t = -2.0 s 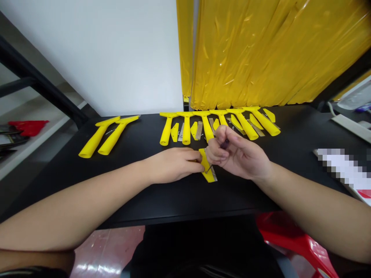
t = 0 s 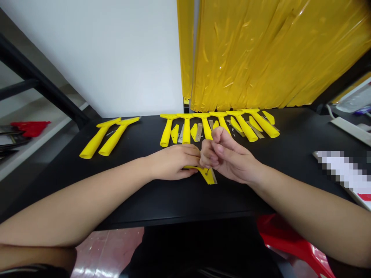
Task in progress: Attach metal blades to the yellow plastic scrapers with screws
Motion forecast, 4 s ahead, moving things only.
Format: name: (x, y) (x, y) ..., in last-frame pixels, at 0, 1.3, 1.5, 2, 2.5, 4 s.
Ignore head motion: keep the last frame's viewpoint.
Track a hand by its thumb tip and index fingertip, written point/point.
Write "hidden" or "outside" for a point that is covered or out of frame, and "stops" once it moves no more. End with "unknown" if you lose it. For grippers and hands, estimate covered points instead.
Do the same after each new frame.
yellow plastic scraper handle: (196, 168) (196, 167) (195, 167) (196, 167) (193, 166) (177, 164)
small dark screwdriver: (212, 162) (217, 155) (212, 159) (211, 163) (211, 163) (223, 137)
left hand: (197, 171)/(208, 172) (195, 171)/(207, 171) (196, 171)/(205, 171) (196, 171)/(204, 170) (195, 169)/(199, 168) (198, 157)/(200, 153)
right hand: (218, 145)/(218, 144) (223, 136)/(215, 148) (218, 139)/(217, 154) (218, 142)/(216, 157) (217, 151)/(212, 163) (209, 151)/(210, 140)

